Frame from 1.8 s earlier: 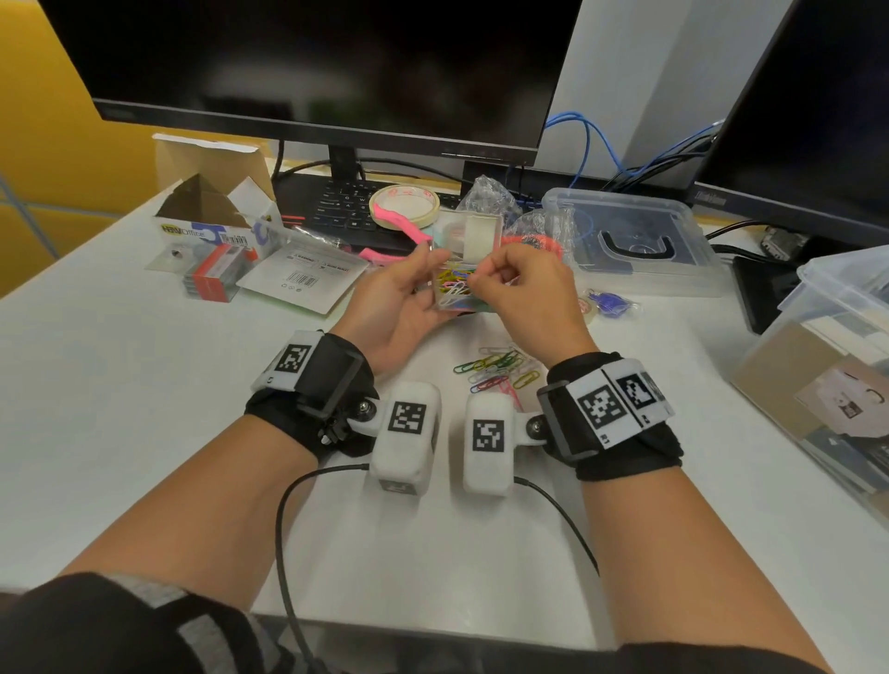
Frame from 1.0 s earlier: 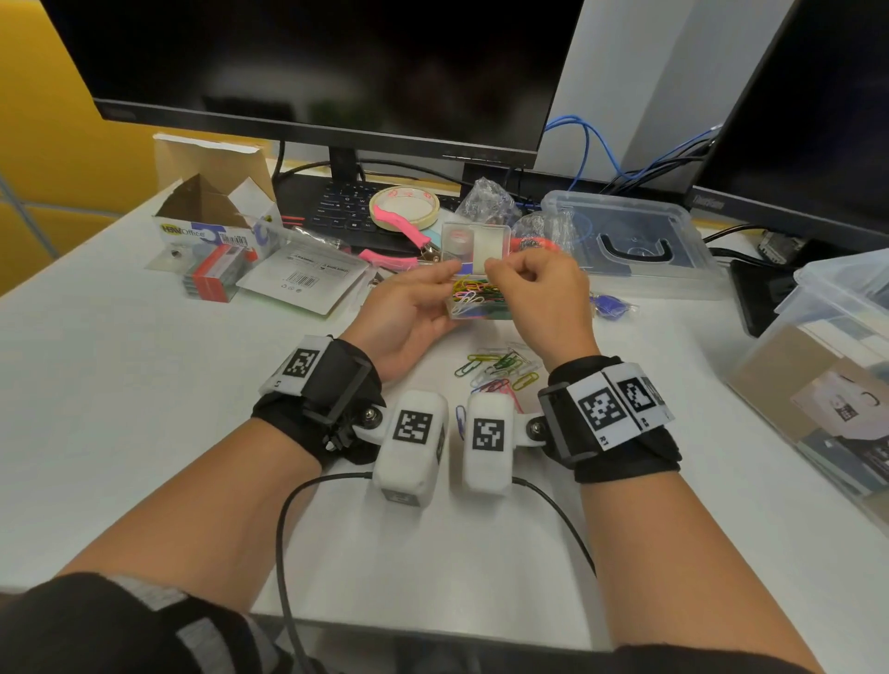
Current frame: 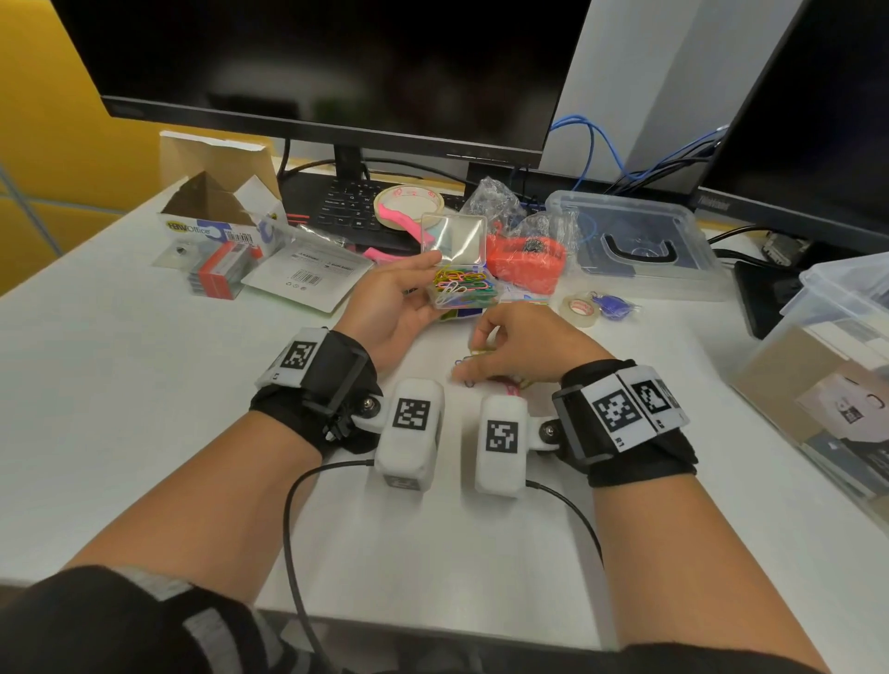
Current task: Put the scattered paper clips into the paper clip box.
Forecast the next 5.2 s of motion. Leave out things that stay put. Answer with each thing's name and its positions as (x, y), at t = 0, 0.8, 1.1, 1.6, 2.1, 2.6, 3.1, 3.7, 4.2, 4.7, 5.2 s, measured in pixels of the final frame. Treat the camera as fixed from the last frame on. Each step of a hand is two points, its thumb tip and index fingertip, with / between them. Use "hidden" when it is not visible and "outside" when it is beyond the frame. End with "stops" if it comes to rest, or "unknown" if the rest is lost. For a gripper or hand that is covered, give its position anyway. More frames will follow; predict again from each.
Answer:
small clear paper clip box: (461, 274) (470, 284) (479, 292) (460, 275) (454, 274) (468, 282) (471, 288) (463, 285) (455, 279) (468, 284) (455, 276)
blue paper clip: (467, 382) (463, 377) (463, 377) (463, 377) (456, 353) (466, 275) hidden hidden hidden hidden hidden
yellow paper clip: hidden (485, 356) (485, 356) (485, 356) (485, 356) (485, 356) (485, 356) (481, 352) (493, 314) hidden hidden
left hand: (436, 282)/(446, 259) (441, 261)/(462, 264) (443, 249)/(486, 280) (428, 276)/(446, 261) (430, 280)/(442, 267) (438, 290)/(461, 271) (437, 291)/(461, 274) (427, 291)/(449, 274) (419, 287)/(440, 268) (437, 289)/(457, 268) (417, 284)/(440, 266)
right hand: (450, 369)/(473, 351) (487, 270)/(482, 278) (469, 271)/(461, 284) (469, 334)/(480, 339) (451, 352)/(466, 352) (467, 283)/(483, 297) (502, 282)/(517, 317) (488, 353)/(489, 351) (498, 310)/(498, 319) (502, 277)/(508, 300) (515, 337)/(527, 343)

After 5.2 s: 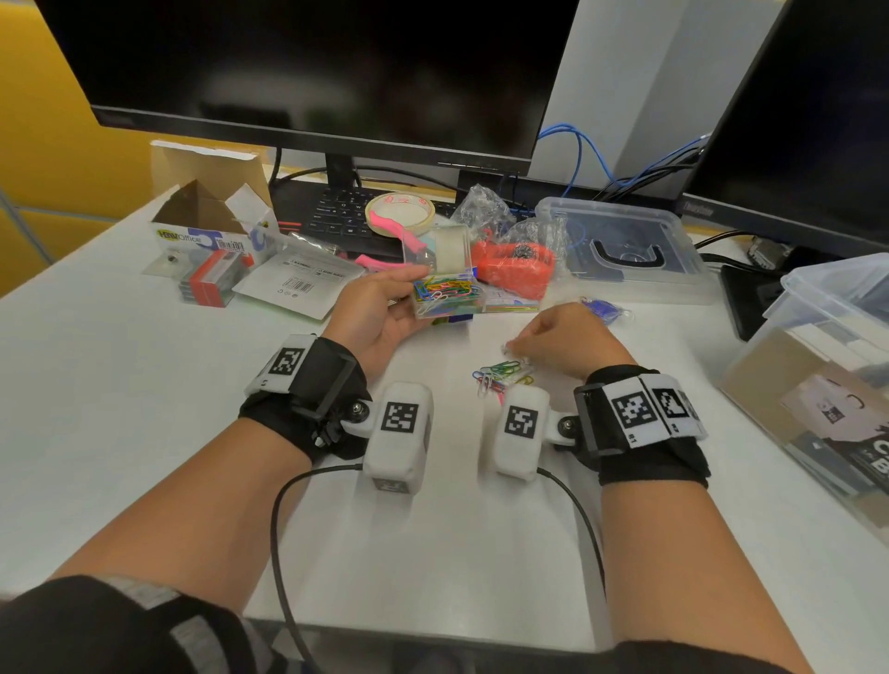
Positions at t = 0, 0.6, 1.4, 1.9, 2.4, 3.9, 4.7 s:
small clear paper clip box: (446, 282) (452, 289) (452, 285) (461, 296) (466, 299) (471, 306) (456, 296)
white paper clip: (507, 349) (519, 294) hidden hidden hidden hidden hidden
pale paper clip: hidden hidden (506, 358) (499, 295) hidden hidden hidden
left hand: (408, 290)/(431, 272) (419, 296)/(439, 277) (416, 293)/(435, 273) (426, 301)/(450, 281) (430, 304)/(454, 283) (435, 309)/(460, 289) (423, 300)/(444, 279)
right hand: (506, 342)/(518, 348) (518, 293)/(523, 303) (505, 353)/(512, 353) (508, 287)/(508, 296) (523, 286)/(511, 290) (521, 265)/(509, 274) (509, 280)/(519, 296)

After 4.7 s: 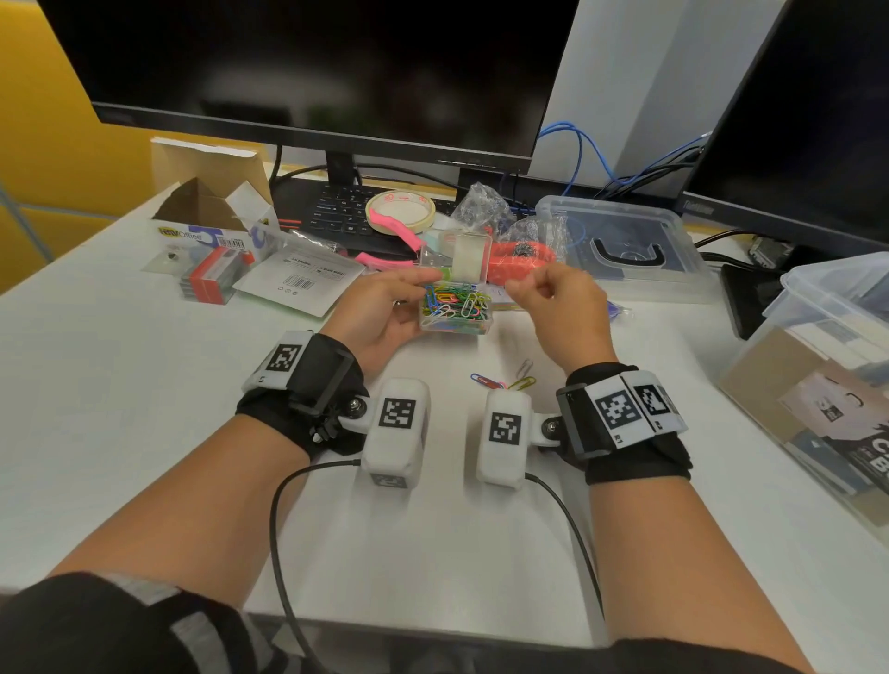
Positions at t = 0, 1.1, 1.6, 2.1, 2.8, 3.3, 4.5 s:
small clear paper clip box: (456, 293) (448, 286) (450, 287) (470, 307) stops
dark blue paper clip: (483, 379) (483, 379) (476, 367) (473, 294) hidden hidden hidden
white paper clip: (522, 370) (522, 370) (522, 370) (522, 370) (522, 370) hidden (473, 298)
left hand: (422, 297)/(444, 277) (415, 295)/(436, 275) (416, 295)/(435, 272) (440, 307)/(463, 287) (435, 307)/(457, 289) (432, 305)/(455, 286) (437, 310)/(458, 292)
right hand: (509, 277)/(519, 294) (487, 334)/(508, 349) (477, 365)/(484, 369) (480, 288)/(479, 295) (509, 393)/(507, 359) (514, 383)/(520, 377) (470, 306)/(475, 297)

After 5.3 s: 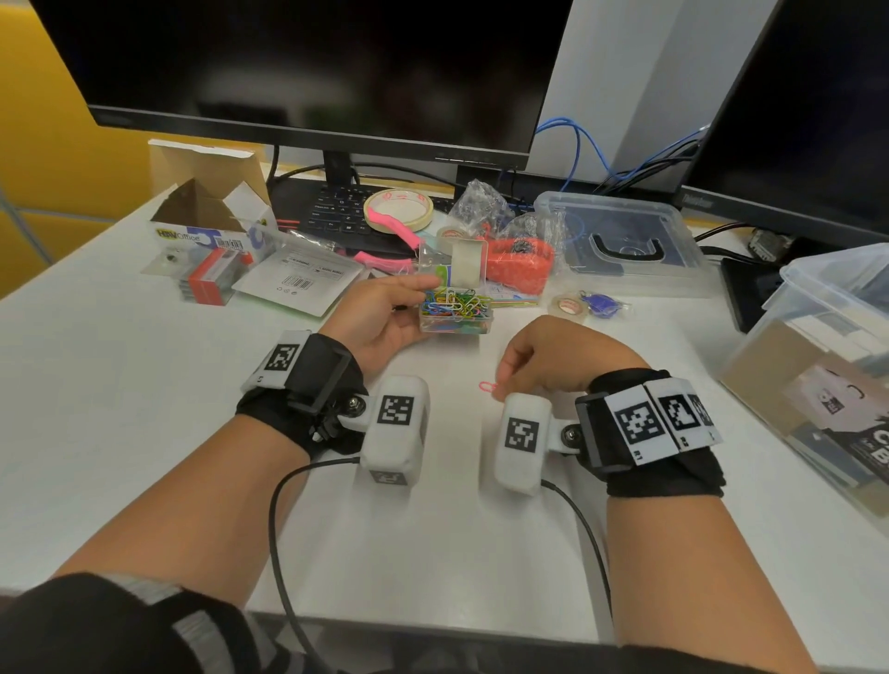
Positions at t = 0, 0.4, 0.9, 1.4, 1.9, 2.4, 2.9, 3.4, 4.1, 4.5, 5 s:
small clear paper clip box: (456, 296) (463, 300) (475, 312) (469, 299) (465, 300) (470, 306) (467, 309) (467, 311) (467, 308) (464, 303) (458, 292)
pink paper clip: (489, 388) (494, 295) (467, 313) (468, 308) (464, 311) (471, 308) (468, 314) (467, 316) (464, 313) hidden hidden
left hand: (421, 302)/(443, 285) (431, 304)/(450, 284) (445, 311)/(466, 295) (450, 298)/(461, 283) (444, 298)/(457, 283) (444, 296)/(448, 277) (446, 306)/(445, 282) (449, 299)/(448, 285) (422, 264)/(450, 276) (436, 291)/(449, 283) (434, 265)/(453, 269)
right hand: (488, 394)/(498, 389) (497, 303)/(509, 306) (480, 297)/(476, 295) (495, 282)/(493, 290) (515, 270)/(509, 270) (501, 300)/(500, 282) (485, 296)/(496, 281) (482, 295)/(491, 285) (484, 294)/(478, 279) (485, 296)/(483, 283) (486, 309)/(477, 266)

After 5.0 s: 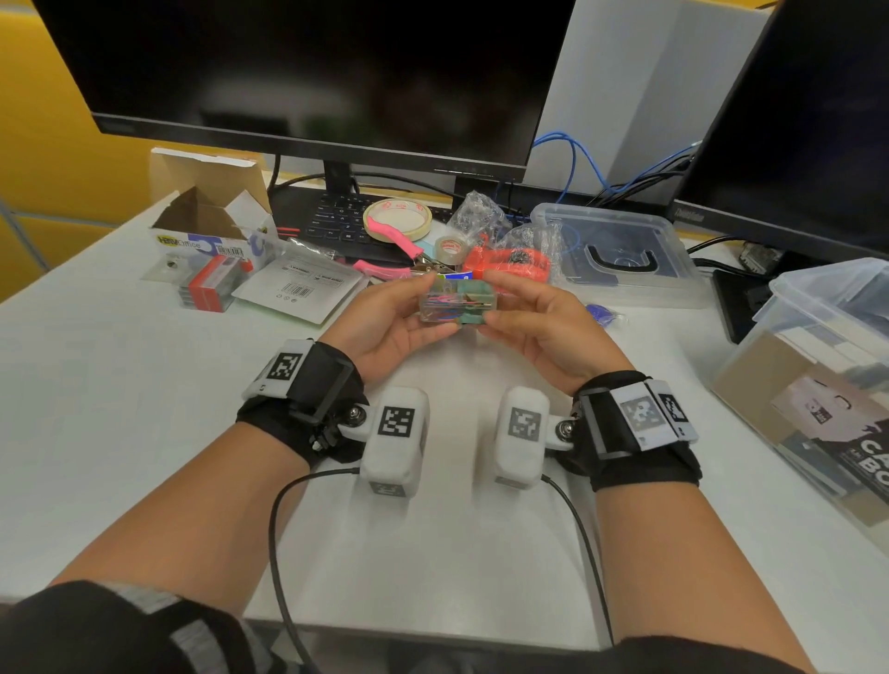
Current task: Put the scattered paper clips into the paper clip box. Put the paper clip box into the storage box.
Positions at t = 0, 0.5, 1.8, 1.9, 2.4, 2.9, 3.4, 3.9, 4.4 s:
small clear paper clip box: (457, 302) (457, 300) (456, 299) (456, 298) (453, 304) (456, 296) (705, 159) outside outside
left hand: (434, 275)/(452, 279) (435, 276)/(452, 276) (438, 272)/(454, 268) (437, 278)/(450, 270) (451, 304)/(449, 274) (451, 302)/(452, 267) (684, 143)/(660, 117) outside/(861, 275) (862, 314)/(804, 287)
right hand: (484, 318)/(476, 276) (486, 314)/(477, 273) (487, 311)/(475, 270) (483, 312)/(472, 269) (481, 305)/(476, 273) (481, 307)/(478, 270) (745, 186)/(736, 132) outside outside

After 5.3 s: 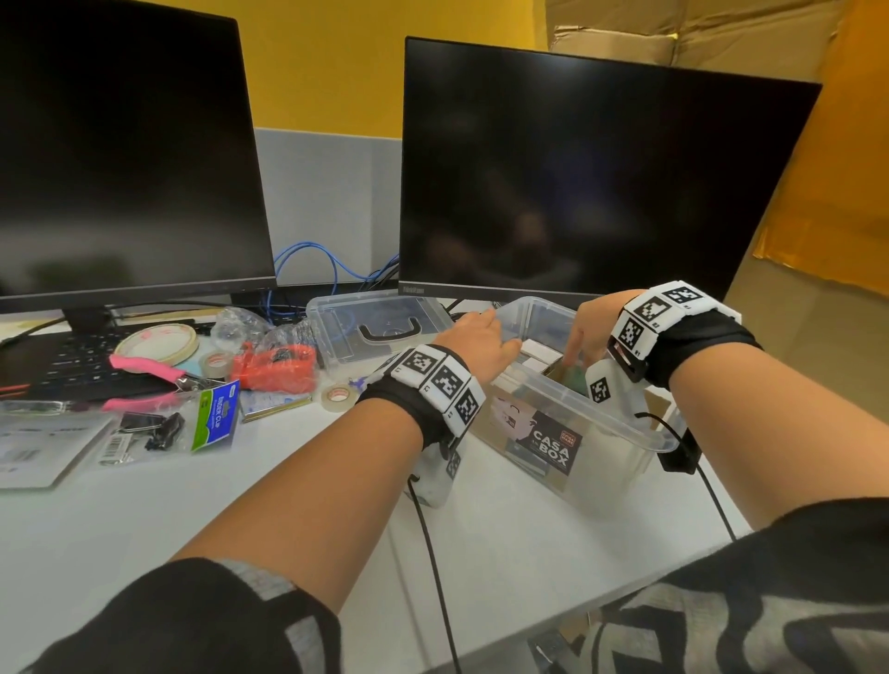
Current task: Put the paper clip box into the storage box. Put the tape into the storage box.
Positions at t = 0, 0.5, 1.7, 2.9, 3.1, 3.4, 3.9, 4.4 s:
red tape dispenser in plastic bag: (275, 367) (275, 367) (270, 364) (172, 347) (188, 343) (181, 342) (172, 343) (151, 350)
left hand: (512, 339)/(492, 325) (478, 310)/(466, 293) (214, 382)/(219, 370) (164, 374)/(176, 360) (181, 387)/(180, 364) (134, 372)/(77, 328) (144, 346)/(146, 333) (142, 347)/(169, 338)
right hand: (575, 363)/(574, 356) (513, 288)/(510, 289) (280, 398)/(296, 332) (202, 357)/(258, 316) (218, 364)/(219, 342) (204, 364)/(215, 330) (201, 353)/(202, 322) (165, 390)/(195, 341)

